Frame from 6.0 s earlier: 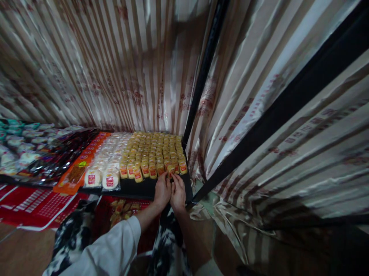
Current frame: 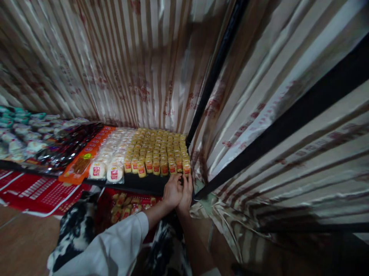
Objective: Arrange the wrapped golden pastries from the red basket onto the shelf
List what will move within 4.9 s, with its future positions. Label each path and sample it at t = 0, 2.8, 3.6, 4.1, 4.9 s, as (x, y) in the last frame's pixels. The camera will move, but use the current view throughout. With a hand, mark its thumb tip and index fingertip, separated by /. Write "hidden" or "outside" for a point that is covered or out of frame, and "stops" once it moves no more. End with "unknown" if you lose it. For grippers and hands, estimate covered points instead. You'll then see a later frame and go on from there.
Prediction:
wrapped golden pastry: hidden (137, 211) (148, 184) (151, 171) (149, 170)
left hand: (178, 185)/(183, 176) (134, 205)/(136, 204) (148, 183)/(149, 177) (144, 175)/(146, 168) (136, 178)/(140, 172)
right hand: (180, 185)/(183, 175) (135, 217)/(139, 211) (148, 191)/(151, 187) (150, 175)/(154, 174) (150, 174)/(152, 172)

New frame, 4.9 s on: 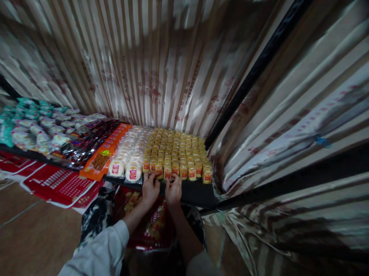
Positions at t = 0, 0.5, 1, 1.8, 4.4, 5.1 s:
wrapped golden pastry: hidden hidden hidden hidden (137, 203) (147, 183)
left hand: (155, 181)/(159, 174) (155, 182)/(160, 174) (155, 181)/(158, 169) (156, 177)/(160, 166) unknown
right hand: (169, 178)/(171, 176) (168, 179)/(168, 178) (168, 179)/(167, 176) (167, 180)/(167, 176) (140, 206)/(141, 202) (149, 192)/(150, 186)

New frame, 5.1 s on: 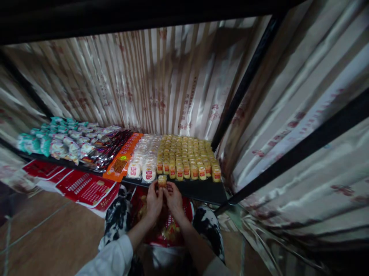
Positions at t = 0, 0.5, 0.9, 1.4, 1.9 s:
wrapped golden pastry: (162, 181) (161, 171) stops
left hand: (160, 188)/(158, 182) (160, 181)/(161, 175) stops
right hand: (165, 189)/(165, 185) (163, 177)/(164, 174) (163, 179)/(163, 173) (163, 182)/(162, 173) (164, 182)/(162, 174)

